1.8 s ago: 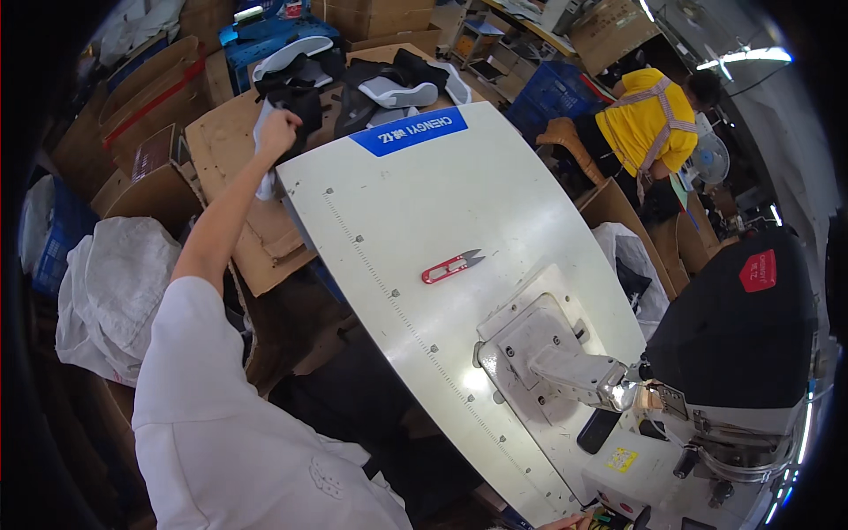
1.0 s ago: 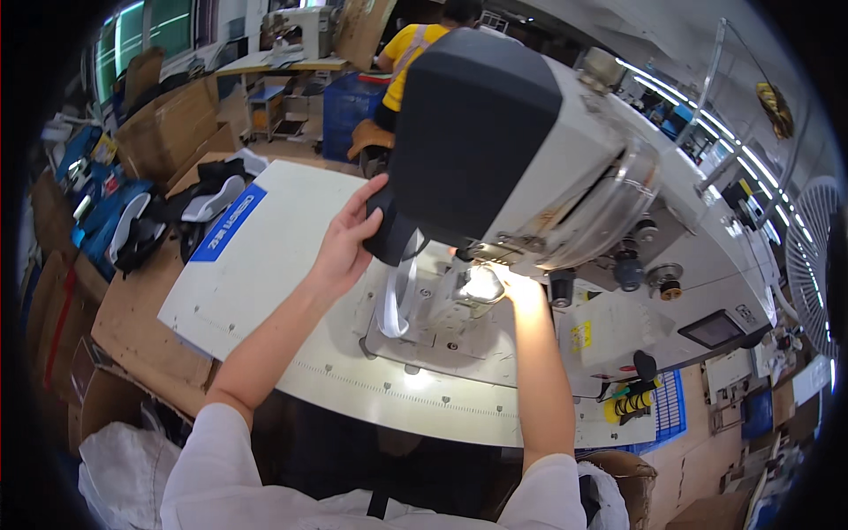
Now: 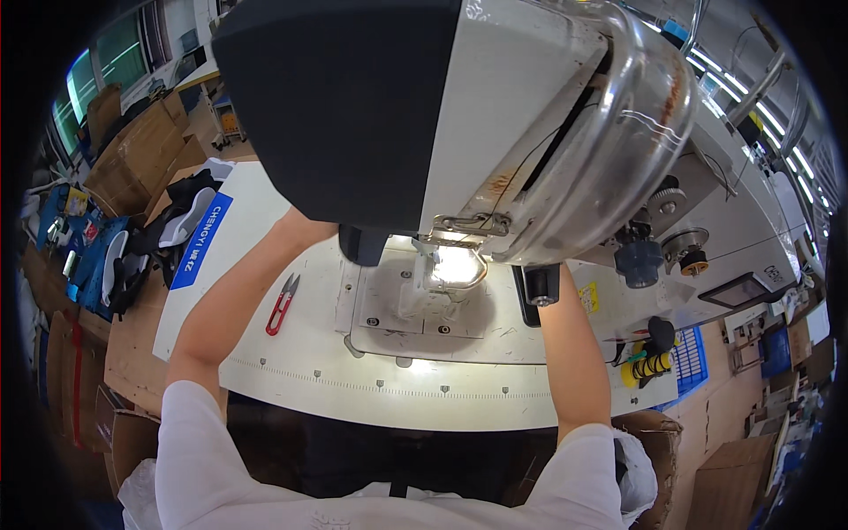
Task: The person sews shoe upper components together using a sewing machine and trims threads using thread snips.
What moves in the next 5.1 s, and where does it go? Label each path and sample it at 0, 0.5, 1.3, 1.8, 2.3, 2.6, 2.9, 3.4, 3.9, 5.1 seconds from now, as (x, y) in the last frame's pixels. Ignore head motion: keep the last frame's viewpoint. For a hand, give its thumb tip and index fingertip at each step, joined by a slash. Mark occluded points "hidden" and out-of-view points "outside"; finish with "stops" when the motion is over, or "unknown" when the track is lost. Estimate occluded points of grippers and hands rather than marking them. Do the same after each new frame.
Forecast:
black shoe upper with grey-white lining: (363, 244) (409, 321) (394, 314) (409, 320) (419, 320) (417, 322) (413, 324) (409, 318) (413, 308) (430, 283)
left hand: (370, 215)/(374, 186) (398, 309)/(404, 299) (392, 299)/(401, 274) (394, 312)/(402, 285) (394, 301)/(401, 292) (393, 303)/(401, 293) (391, 301)/(403, 287) (391, 326)/(405, 301) (396, 305)/(412, 283) (385, 284)/(404, 285)
right hand: (495, 246)/(491, 237) (488, 285)/(492, 274) (510, 291)/(505, 290) (466, 318)/(452, 280) (457, 305)/(465, 272) (455, 304)/(464, 270) (456, 300)/(464, 267) (460, 302)/(468, 269) (462, 290)/(470, 266) (452, 293)/(469, 267)

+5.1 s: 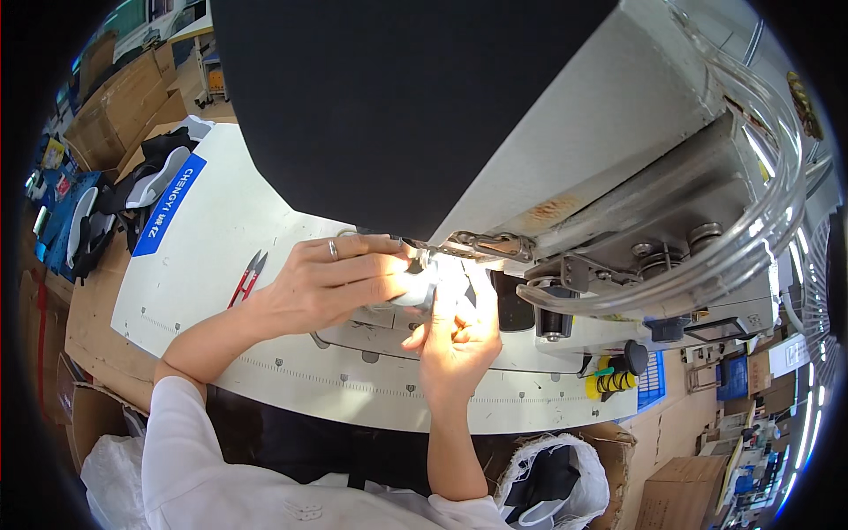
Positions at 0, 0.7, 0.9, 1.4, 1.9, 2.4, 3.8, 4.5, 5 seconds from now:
black shoe upper with grey-white lining: (417, 285) (421, 278) (422, 277) (425, 274) (363, 260) (317, 319) (372, 341) (364, 335) (377, 314)
left hand: (369, 281)/(390, 285) (381, 286)/(395, 284) (377, 273)/(399, 276) (372, 258)/(400, 258) (344, 260)/(337, 195) (283, 319)/(292, 280) (372, 297)/(373, 298) (367, 279)/(365, 292) (359, 498)/(420, 407)
right hand: (438, 298)/(458, 271) (436, 311)/(446, 300) (436, 312)/(450, 296) (434, 301)/(457, 290) (362, 328)/(387, 295) (429, 344)/(414, 339) (442, 300)/(446, 293) (441, 290)/(444, 272) (428, 343)/(431, 325)

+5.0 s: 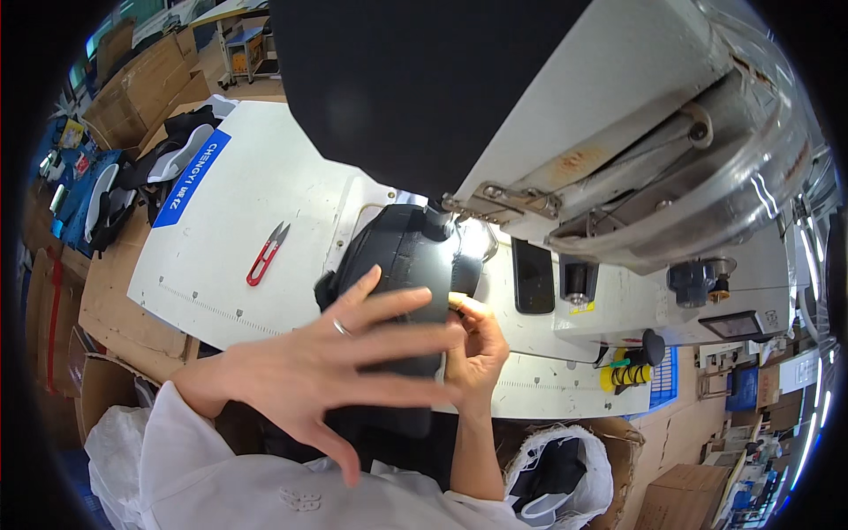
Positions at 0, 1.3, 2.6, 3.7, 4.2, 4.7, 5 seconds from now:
black shoe upper with grey-white lining: (398, 285) (421, 286) (433, 296) (440, 289) stops
left hand: (366, 470)/(436, 378) (392, 359)/(429, 342) (363, 326)/(423, 314) (362, 300)/(431, 283) (378, 267)/(409, 242) (358, 294)/(415, 281) (359, 294)/(418, 282)
right hand: (447, 317)/(451, 299) (485, 287)/(463, 268) (498, 278)/(498, 254) (500, 268)/(496, 271) (478, 305)/(475, 274) (473, 309)/(490, 265) (486, 287)/(507, 259)

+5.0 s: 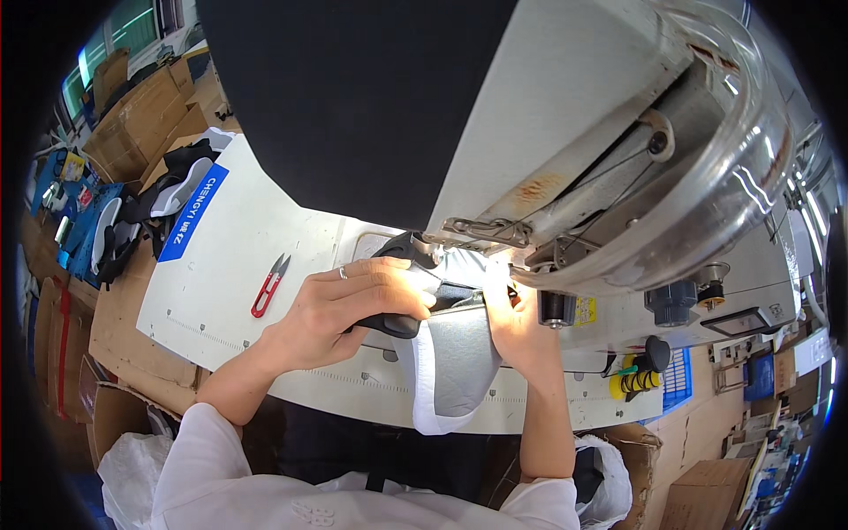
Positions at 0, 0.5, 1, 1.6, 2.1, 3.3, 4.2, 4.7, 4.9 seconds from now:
black shoe upper with grey-white lining: (437, 315) (437, 309) (440, 303) (376, 358) (362, 347) (397, 265) (410, 273) (422, 276) (370, 236)
left hand: (356, 323)/(411, 309) (375, 301)/(424, 284) (425, 304)/(425, 268) (318, 312)/(321, 301) (293, 326)/(286, 291) (382, 312)/(403, 301) (389, 294)/(399, 283) (391, 310)/(407, 271) (343, 217)/(348, 179)
right hand: (485, 307)/(504, 277) (485, 305)/(500, 265) (486, 267)/(502, 259) (400, 371)/(402, 326) (433, 352)/(435, 311) (483, 273)/(481, 270) (487, 278)/(484, 260) (516, 249)/(521, 235) (494, 241)/(501, 230)

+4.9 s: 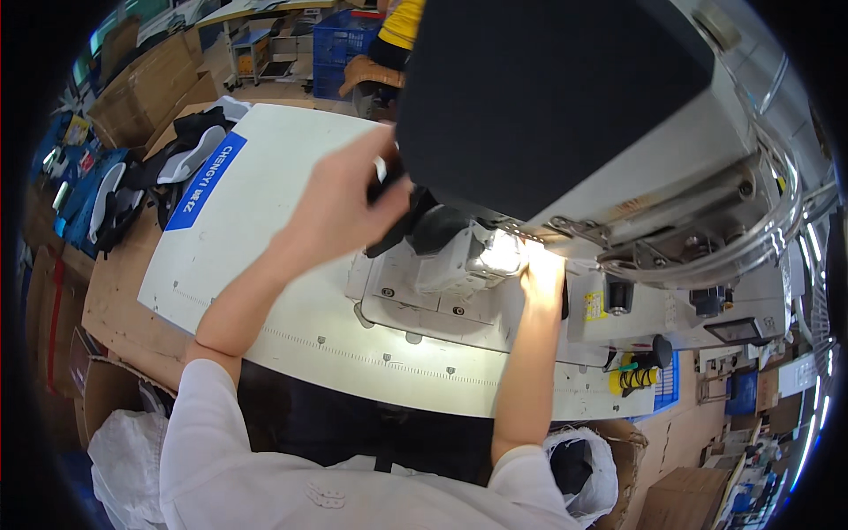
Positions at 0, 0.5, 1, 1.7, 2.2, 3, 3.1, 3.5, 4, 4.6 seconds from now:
black shoe upper with grey-white lining: (417, 219) (379, 232) (419, 351) (437, 337) (426, 330) (433, 322) (442, 322) (464, 331) (418, 348) (421, 350)
red thread snips: (307, 255) (307, 255) (307, 255) (307, 255) (307, 255) (307, 255) (307, 255) (307, 255) (287, 277) (353, 350)
left hand: (406, 198)/(418, 159) (332, 110)/(320, 128) (443, 289)/(450, 250) (465, 217)/(473, 203) (472, 205)/(478, 194) (458, 194)/(465, 184) (460, 191)/(468, 183) (434, 213)/(436, 202) (281, 294)/(280, 273) (349, 360)/(344, 349)
right hand: (530, 238)/(538, 228) (373, 264)/(401, 244) (423, 344)/(447, 342) (483, 289)/(481, 293) (484, 282)/(482, 282) (489, 278)/(487, 284) (496, 282)/(491, 288) (475, 335)/(495, 320) (389, 385)/(386, 379) (399, 389)/(390, 370)

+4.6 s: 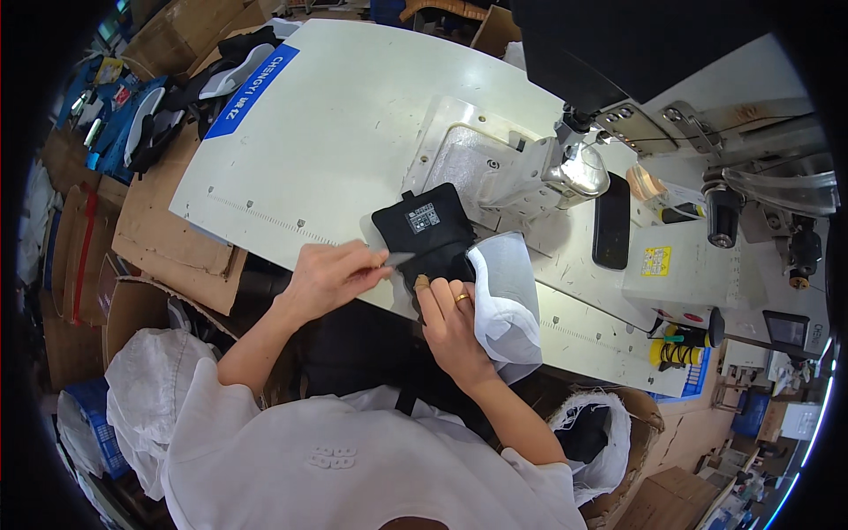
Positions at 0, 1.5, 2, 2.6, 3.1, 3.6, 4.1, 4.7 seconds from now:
black shoe upper with grey-white lining: (461, 268) (590, 457) hidden hidden hidden hidden hidden hidden
red thread snips: (388, 261) (371, 150) (352, 149) (352, 149) (345, 140) (338, 130) (337, 124) (335, 106)
black shoe upper with grey-white lining: (233, 73) (233, 73) (233, 73) (225, 80) (309, 78) (432, 190) (399, 191) (455, 160)
left hand: (383, 272)/(379, 258) (388, 158)/(385, 129) (297, 140)/(288, 112) (223, 73)/(227, 79) (274, 180)/(293, 150) (321, 179)/(329, 139) (401, 127)/(424, 76) (446, 101)/(462, 86)
right hand: (433, 309)/(426, 287) (592, 463)/(602, 461) (619, 381)/(632, 379) (432, 269)/(433, 245) (385, 175)/(408, 143) (444, 253)/(447, 249) (463, 272)/(442, 231) (594, 151)/(591, 144)

